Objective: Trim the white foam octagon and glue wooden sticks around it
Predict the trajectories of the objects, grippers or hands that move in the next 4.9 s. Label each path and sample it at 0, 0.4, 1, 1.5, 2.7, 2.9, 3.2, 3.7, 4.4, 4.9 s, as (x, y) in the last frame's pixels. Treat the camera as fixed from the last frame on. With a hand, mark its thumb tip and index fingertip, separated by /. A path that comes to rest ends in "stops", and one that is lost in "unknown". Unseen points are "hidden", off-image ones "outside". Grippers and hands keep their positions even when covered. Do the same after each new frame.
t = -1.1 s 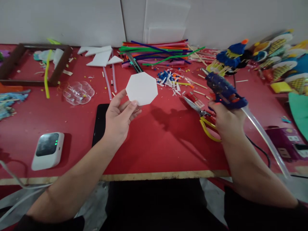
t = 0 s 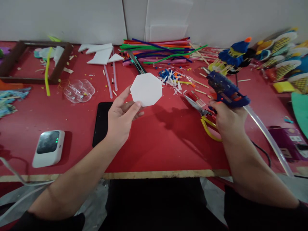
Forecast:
white foam octagon: (146, 90) (148, 92) (154, 114) (158, 117) (159, 120) (158, 120) (159, 121) (158, 118) (156, 122) (154, 120)
blue hot glue gun: (227, 90) (227, 90) (200, 117) (193, 125) (186, 128) (187, 127) (187, 128) (187, 127) (189, 128) (191, 128)
left hand: (142, 103)/(131, 87) (142, 104)/(135, 95) (151, 113)/(149, 105) (152, 116)/(154, 107) (155, 118)/(158, 113) (155, 118)/(158, 113) (156, 118)/(158, 113) (155, 117)/(158, 110) (153, 118)/(154, 111) (151, 117)/(150, 108)
right hand: (209, 102)/(214, 103) (209, 101)/(213, 104) (191, 120)/(192, 112) (187, 126)/(186, 117) (186, 128)/(181, 121) (186, 130)/(182, 120) (185, 128)/(182, 121) (184, 128)/(181, 121) (186, 128)/(182, 121) (188, 126)/(184, 122)

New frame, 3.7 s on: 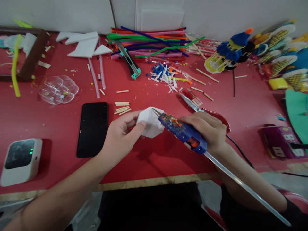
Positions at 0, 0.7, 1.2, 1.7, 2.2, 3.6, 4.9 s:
white foam octagon: (151, 123) (149, 126) (147, 124) (146, 123) (146, 123) (144, 115) (148, 117)
blue hot glue gun: (183, 133) (186, 133) (187, 133) (188, 133) (188, 133) (196, 131) (195, 129)
left hand: (148, 122)/(151, 113) (146, 123)/(147, 113) (143, 121)/(143, 110) (142, 122)/(143, 110) (142, 122)/(143, 110) (137, 115)/(135, 108) (143, 122)/(145, 109)
right hand: (180, 133)/(177, 125) (182, 134)/(178, 126) (184, 131)/(180, 126) (184, 131)/(180, 126) (185, 131)/(181, 126) (187, 132)/(185, 124) (187, 130)/(186, 124)

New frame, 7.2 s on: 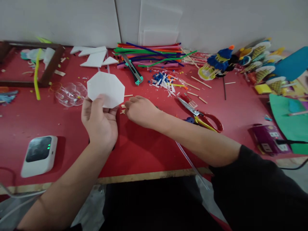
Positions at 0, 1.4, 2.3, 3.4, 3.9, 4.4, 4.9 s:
white foam octagon: (106, 89) (156, 136) (155, 136) (155, 135) (154, 134) (141, 116) (139, 113)
short wooden stick: hidden (165, 115) (163, 118) (162, 119) (162, 119) (135, 104) (132, 110)
left hand: (104, 96)/(97, 97) (158, 128)/(158, 128) (158, 129)/(160, 128) (157, 128)/(159, 124) (157, 127)/(159, 125) (147, 114)/(137, 107) (144, 112)/(137, 107)
right hand: (127, 111)/(129, 116) (167, 116)/(169, 111) (164, 120)/(163, 116) (164, 121)/(162, 119) (163, 123)/(162, 119) (186, 129)/(173, 120) (180, 125)/(178, 120)

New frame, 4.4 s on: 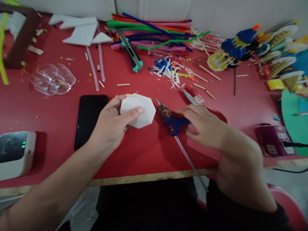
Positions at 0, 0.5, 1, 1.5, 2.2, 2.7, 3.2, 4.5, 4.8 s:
white foam octagon: (138, 111) (135, 107) (138, 109) (138, 110) (135, 106) (84, 84) (105, 93) (148, 131) (147, 130)
blue hot glue gun: (170, 121) (194, 119) (189, 128) (189, 127) (182, 118) (164, 121) stops
short wooden stick: (131, 96) (127, 103) (132, 109) (133, 110) (137, 112) (49, 73) (81, 83) (147, 113) (147, 110)
short wooden stick: (123, 85) (123, 85) (123, 85) (123, 85) (123, 85) (123, 85) hidden (167, 111) (165, 113)
left hand: (145, 109)/(133, 100) (141, 106)/(133, 99) (143, 111)/(138, 104) (144, 113)/(138, 105) (140, 108)/(132, 104) (100, 86)/(76, 84) (117, 88)/(101, 86) (158, 125)/(153, 119) (156, 125)/(151, 119)
right hand: (189, 127)/(175, 116) (185, 124)/(183, 118) (184, 129)/(180, 125) (183, 128)/(181, 125) (181, 124)/(181, 121) (180, 122)/(169, 112) (124, 86)/(124, 85) (168, 115)/(174, 106) (166, 117)/(169, 110)

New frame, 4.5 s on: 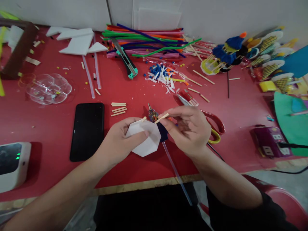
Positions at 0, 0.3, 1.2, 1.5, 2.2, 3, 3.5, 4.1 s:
white foam octagon: (144, 138) (143, 137) (142, 138) (142, 137) (142, 138) (141, 137) (143, 123) (147, 128)
short wooden stick: (142, 121) (142, 118) (143, 117) (142, 117) (142, 118) (142, 118) (135, 138) (137, 145)
short wooden stick: (162, 118) (159, 120) (159, 122) (159, 123) (157, 124) (155, 125) (153, 132) (158, 142)
left hand: (153, 132)/(149, 126) (151, 132)/(147, 126) (152, 132)/(147, 125) (152, 132)/(147, 125) (152, 132)/(147, 125) (151, 131)/(147, 126) (150, 129)/(143, 123) (151, 132)/(150, 128)
right hand: (162, 122)/(168, 114) (161, 124)/(163, 118) (160, 126)/(161, 121) (160, 127)/(161, 123) (160, 126)/(159, 127) (158, 129)/(158, 134) (157, 136)/(160, 137) (153, 165)/(155, 122)

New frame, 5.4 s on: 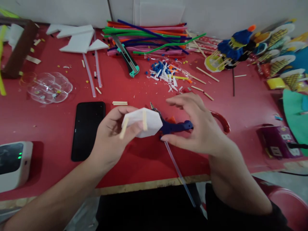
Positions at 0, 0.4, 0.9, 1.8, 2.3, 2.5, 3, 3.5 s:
white foam octagon: (143, 123) (130, 116) (134, 118) (134, 116) (134, 117) (134, 116) (134, 115) (86, 94)
blue hot glue gun: (165, 126) (164, 124) (189, 123) (180, 132) (181, 131) (181, 131) (181, 131) (165, 120)
short wooden stick: (124, 127) (108, 110) (113, 117) (120, 124) (122, 126) (122, 127) (125, 128) (49, 109)
short wooden stick: (145, 120) (124, 99) (126, 104) (135, 111) (136, 112) (136, 113) (138, 114) (45, 81)
left hand: (145, 123)/(137, 114) (132, 110)/(124, 104) (142, 116)/(130, 108) (142, 117)/(135, 110) (142, 118)/(134, 110) (142, 118)/(134, 111) (143, 119)/(135, 113) (98, 92)/(76, 93)
right hand: (161, 142)/(165, 107) (175, 128)/(166, 121) (172, 133)/(174, 131) (173, 140)/(174, 133) (173, 138)/(177, 134) (172, 139)/(177, 134) (174, 136)/(177, 134) (179, 123)/(171, 110)

